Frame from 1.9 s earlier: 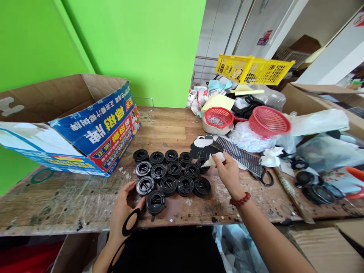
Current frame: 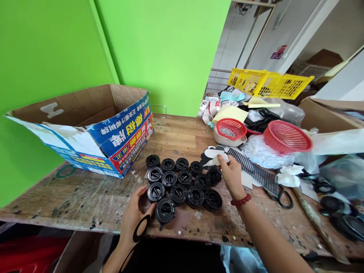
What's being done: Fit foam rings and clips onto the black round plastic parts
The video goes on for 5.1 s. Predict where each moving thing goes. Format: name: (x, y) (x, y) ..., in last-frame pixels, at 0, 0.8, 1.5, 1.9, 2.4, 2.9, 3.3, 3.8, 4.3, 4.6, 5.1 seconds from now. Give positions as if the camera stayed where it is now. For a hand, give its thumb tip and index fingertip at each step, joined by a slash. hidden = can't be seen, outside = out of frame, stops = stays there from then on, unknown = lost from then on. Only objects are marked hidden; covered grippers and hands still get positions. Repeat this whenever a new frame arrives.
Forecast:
small white glue bottle: (218, 159) (208, 154) (203, 157) (204, 155) (196, 154) (185, 151) (190, 158) (187, 153) (176, 150) (178, 154) (166, 152)
right hand: (218, 154)/(219, 163) (206, 150)/(211, 158) (198, 155)/(204, 162) (202, 149)/(204, 157) (194, 149)/(200, 156) (183, 147)/(187, 153) (186, 154)/(191, 161) (185, 148)/(189, 155) (173, 145)/(179, 152) (174, 151)/(180, 157) (163, 149)/(167, 155)

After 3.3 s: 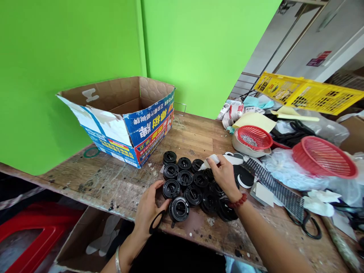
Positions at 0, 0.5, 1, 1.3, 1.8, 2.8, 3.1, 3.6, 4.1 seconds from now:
small white glue bottle: (210, 162) (208, 155) (196, 150) (197, 154) (185, 150) (177, 142) (177, 144) (168, 148) (176, 141)
right hand: (208, 157)/(211, 164) (208, 150)/(210, 158) (195, 145)/(198, 153) (195, 151)/(200, 158) (184, 147)/(187, 154) (178, 137)/(182, 145) (178, 139)/(181, 146) (168, 145)/(172, 150) (178, 135)/(181, 141)

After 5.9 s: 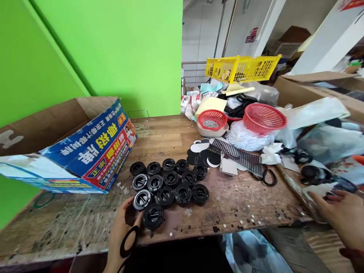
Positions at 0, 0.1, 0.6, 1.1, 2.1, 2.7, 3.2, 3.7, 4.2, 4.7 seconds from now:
white paper square: hidden hidden (228, 165) (228, 165) (257, 195) stops
white paper square: hidden hidden hidden hidden (228, 167) (227, 165) (245, 189) (245, 191) stops
left hand: (142, 210)/(133, 197) (142, 210)/(134, 198) (140, 210)/(133, 198) (137, 212)/(131, 198) (195, 210)/(195, 193) (190, 209)/(192, 193) (173, 212)/(175, 201) (175, 211)/(177, 199) (172, 211)/(173, 197) (180, 215)/(179, 198)
right hand: (313, 187)/(319, 185) (308, 184)/(311, 181) (236, 174)/(230, 170) (230, 173)/(231, 172) (204, 185)/(202, 186) (224, 172)/(224, 169) (245, 181)/(245, 183) (229, 172)/(228, 174) (185, 188)/(184, 189) (191, 195)/(184, 192)

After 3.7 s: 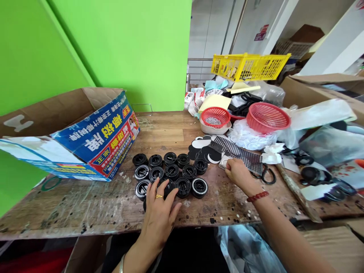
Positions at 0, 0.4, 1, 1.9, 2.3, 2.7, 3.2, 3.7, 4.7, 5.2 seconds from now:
thin white ring: hidden hidden hidden hidden hidden hidden (205, 159) (200, 165) stops
left hand: (174, 200)/(177, 189) (172, 201)/(174, 187) (179, 205)/(179, 189) (188, 191)/(188, 180) (202, 178)/(198, 170) (202, 179)/(199, 170) (200, 179)/(196, 169) (202, 176)/(197, 167) (184, 188)/(184, 176) (185, 188)/(185, 177)
right hand: (229, 168)/(228, 170) (185, 180)/(184, 180) (191, 187)/(184, 184) (236, 167)/(236, 169) (226, 163)/(224, 165) (222, 169)/(223, 170) (213, 160)/(213, 159) (207, 161)/(204, 162) (236, 167)/(232, 163) (228, 175)/(226, 175)

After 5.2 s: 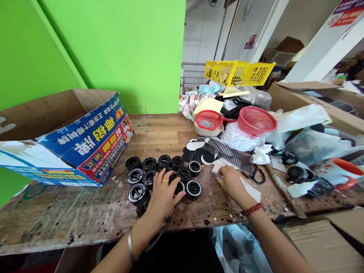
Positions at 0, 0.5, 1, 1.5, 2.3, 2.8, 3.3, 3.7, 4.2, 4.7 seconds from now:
thin white ring: hidden hidden hidden hidden hidden hidden (222, 172) (207, 166) (186, 158) (179, 161)
white paper square: (218, 168) (224, 174) (230, 180) (237, 187) (237, 187) hidden hidden hidden hidden hidden
left hand: (180, 190)/(180, 179) (182, 192)/(180, 180) (184, 190)/(180, 180) (179, 187)/(177, 174) (186, 189)/(179, 176) (187, 189)/(179, 176) (192, 191)/(189, 179) (181, 174)/(176, 166) (177, 173)/(173, 165) (179, 173)/(174, 164)
right hand: (222, 176)/(220, 176) (222, 176)/(220, 177) (222, 174)/(221, 177) (188, 168)/(187, 170) (198, 176)/(189, 177) (212, 172)/(209, 171) (249, 179)/(248, 180) (220, 177)/(218, 177) (192, 155)/(190, 155) (183, 157)/(181, 156)

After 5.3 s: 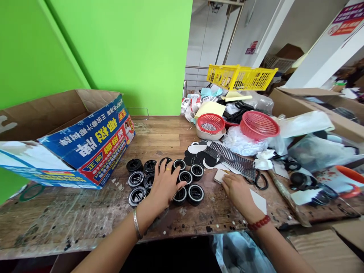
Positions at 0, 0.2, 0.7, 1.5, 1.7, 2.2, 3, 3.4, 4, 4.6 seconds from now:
thin white ring: hidden hidden hidden hidden hidden hidden (175, 165) (166, 164) stops
bunch of white paper squares: (258, 201) (258, 201) (258, 201) (257, 199) (268, 209) hidden hidden hidden hidden hidden
white paper square: hidden hidden hidden (224, 178) (224, 178) (224, 178) (224, 178) (224, 178) (224, 178) (259, 214)
left hand: (183, 181)/(179, 167) (184, 181)/(181, 170) (188, 185)/(186, 175) (232, 203)/(230, 187) (230, 204)/(229, 187) (215, 209)/(216, 195) (157, 179)/(158, 168) (164, 174)/(162, 165) (161, 180)/(161, 166) (168, 190)/(169, 176)
right hand: (224, 182)/(224, 186) (226, 183)/(224, 179) (230, 185)/(229, 173) (241, 199)/(245, 189) (252, 209)/(248, 195) (242, 195)/(240, 196) (180, 158)/(177, 160) (170, 157)/(167, 162) (194, 165)/(191, 165) (255, 204)/(259, 212)

